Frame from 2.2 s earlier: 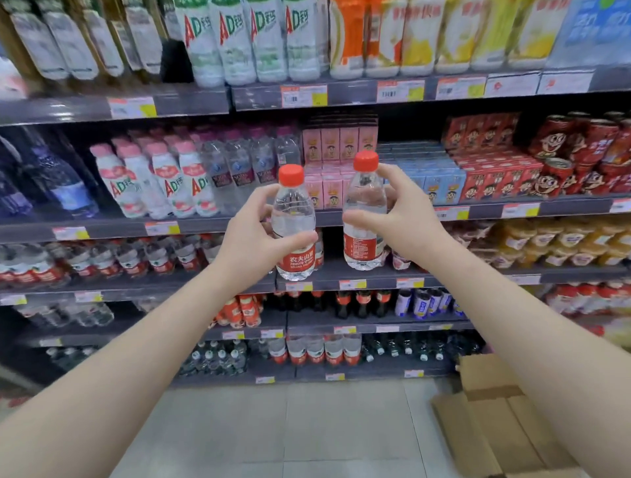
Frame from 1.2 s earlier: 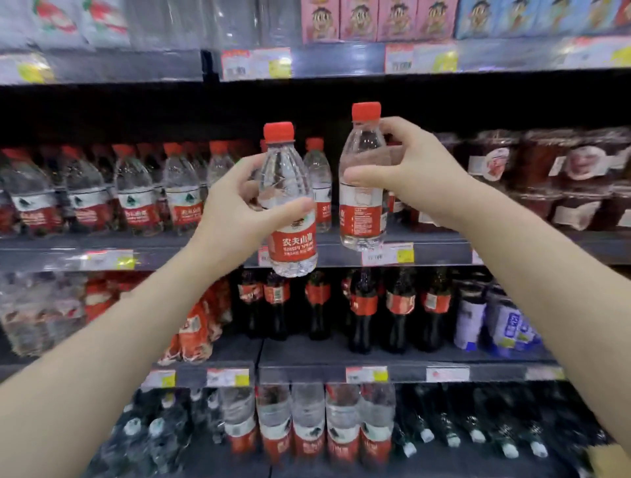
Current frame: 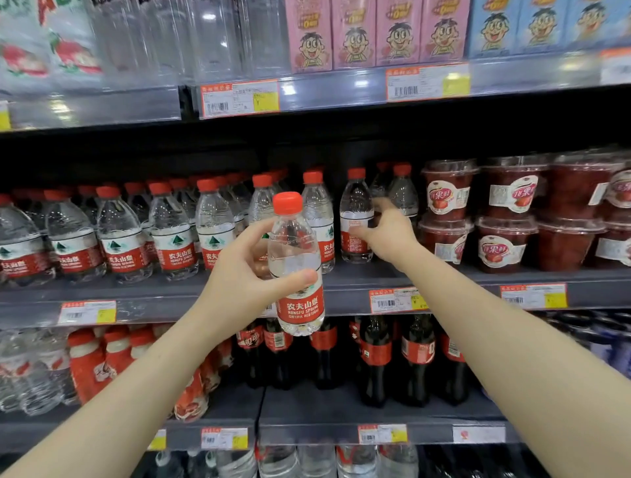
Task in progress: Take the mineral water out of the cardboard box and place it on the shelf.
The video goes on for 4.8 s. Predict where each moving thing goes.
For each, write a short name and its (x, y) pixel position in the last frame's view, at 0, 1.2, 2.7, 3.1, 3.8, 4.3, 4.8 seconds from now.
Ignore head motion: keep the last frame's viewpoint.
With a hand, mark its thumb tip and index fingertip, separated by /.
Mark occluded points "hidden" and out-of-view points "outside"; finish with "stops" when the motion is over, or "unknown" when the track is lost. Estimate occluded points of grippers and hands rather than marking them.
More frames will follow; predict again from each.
small red-capped water bottle: (357, 216) (348, 203) (346, 188) (346, 188) hidden hidden hidden
small red-capped water bottle: (295, 264) (263, 262) (367, 225) (365, 223) (353, 218) (350, 212) (350, 211)
left hand: (320, 274)/(300, 219) (281, 292)/(264, 235) (358, 235)/(345, 210) (355, 237)/(349, 225) (329, 241)/(326, 209) (310, 260)/(312, 231) (303, 274)/(306, 246)
right hand: (351, 228)/(369, 203) (344, 224)/(364, 208) (352, 248)/(365, 227) (364, 249)/(376, 213) (349, 242)/(371, 205) (360, 237)/(374, 199) (356, 237)/(369, 202)

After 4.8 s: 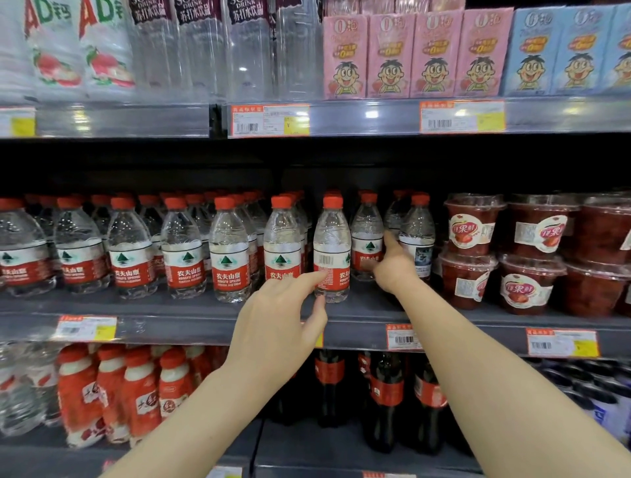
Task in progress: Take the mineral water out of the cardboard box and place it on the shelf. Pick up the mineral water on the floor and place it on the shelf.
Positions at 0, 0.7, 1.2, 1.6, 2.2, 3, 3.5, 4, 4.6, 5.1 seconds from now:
left hand: (320, 303)/(325, 273) (312, 309)/(314, 274) (278, 315)/(279, 278) (168, 343)/(166, 307) outside unknown
right hand: (370, 264)/(385, 229) (363, 263)/(384, 235) (379, 302)/(369, 287) (243, 351)/(236, 363) outside unknown

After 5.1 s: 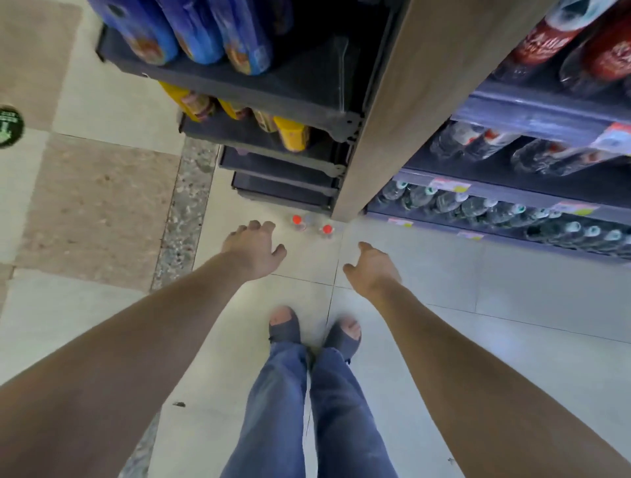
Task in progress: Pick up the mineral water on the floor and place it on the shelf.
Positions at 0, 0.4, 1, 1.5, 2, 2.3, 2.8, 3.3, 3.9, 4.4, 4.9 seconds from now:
small red-capped water bottle: (327, 231) (327, 231) (326, 231) (324, 238) (326, 230) (351, 244) hidden hidden hidden hidden hidden
left hand: (281, 246)/(267, 227) (279, 245)/(269, 234) (304, 236)/(288, 212) (306, 236)/(299, 221) (299, 239)/(293, 218) (303, 249)/(298, 219) unknown
right hand: (349, 263)/(361, 245) (328, 253)/(339, 240) (316, 239)/(328, 226) (315, 243)/(326, 232) (315, 237)/(332, 225) (336, 253)/(360, 228) unknown

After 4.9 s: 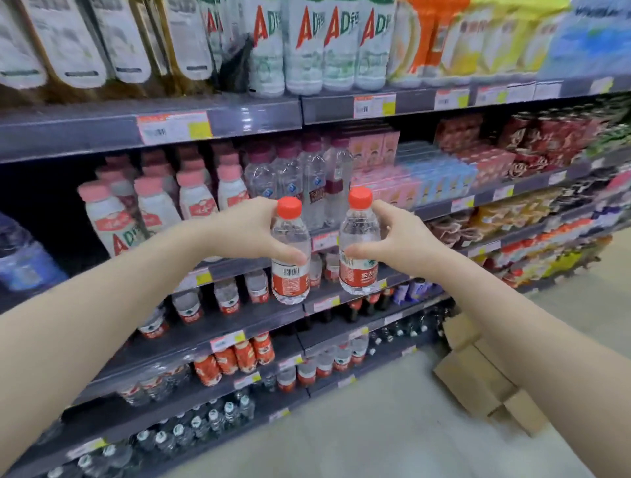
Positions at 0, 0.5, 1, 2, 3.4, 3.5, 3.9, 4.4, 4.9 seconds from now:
small red-capped water bottle: (359, 241) (400, 227) (409, 266) (365, 263) (348, 241) stops
small red-capped water bottle: (290, 251) (357, 245) (371, 276) (360, 297) (366, 284) (364, 275) (366, 263) (362, 262) (358, 258)
left hand: (307, 256)/(269, 232) (365, 251)/(352, 236) (373, 277)/(365, 259) (366, 293)/(365, 273) (372, 279)/(364, 268) (376, 274)/(367, 260) (375, 261)/(359, 240) (365, 261)/(352, 253) (354, 257)/(347, 256)
right hand: (344, 247)/(354, 210) (388, 237)/(388, 216) (403, 272)/(395, 251) (360, 265)/(365, 249) (367, 261)/(364, 253) (369, 271)/(362, 260) (365, 271)/(366, 252) (361, 274)/(365, 252) (352, 270)/(361, 249)

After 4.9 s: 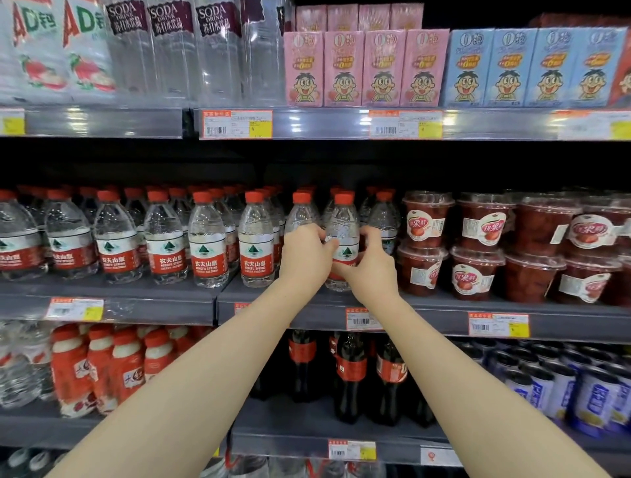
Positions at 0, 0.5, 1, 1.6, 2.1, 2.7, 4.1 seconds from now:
small red-capped water bottle: (301, 225) (301, 225) (301, 225) (301, 225) (303, 239) stops
left hand: (334, 237)/(326, 236) (337, 264)/(333, 254) (337, 268)/(329, 250) (313, 265)/(280, 257) (315, 268)/(288, 258) (301, 273)/(289, 255) (241, 268)/(236, 263)
right hand: (326, 259)/(356, 231) (336, 276)/(346, 249) (339, 268)/(344, 246) (345, 267)/(342, 259) (328, 288)/(319, 260) (322, 284)/(315, 256) (286, 275)/(288, 262)

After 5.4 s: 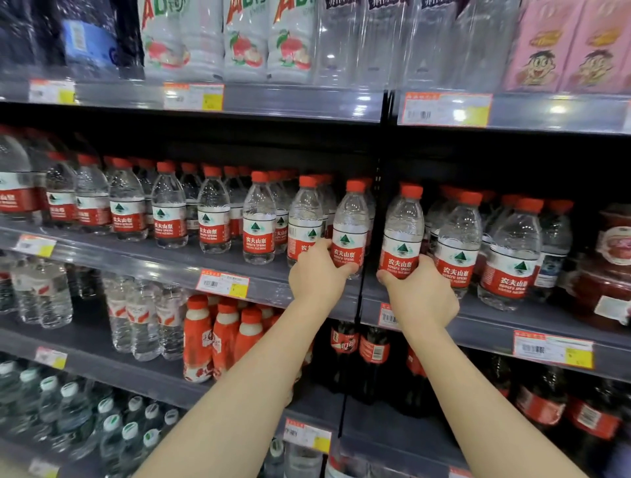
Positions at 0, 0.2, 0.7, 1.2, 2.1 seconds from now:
left hand: (357, 261)/(332, 241) (356, 262)/(332, 241) (329, 250)/(316, 240) (320, 255)/(291, 251) (330, 244)/(305, 225)
right hand: (382, 268)/(410, 268) (382, 267)/(412, 267) (385, 268)/(416, 266) (387, 269)/(412, 268) (407, 277)/(420, 264)

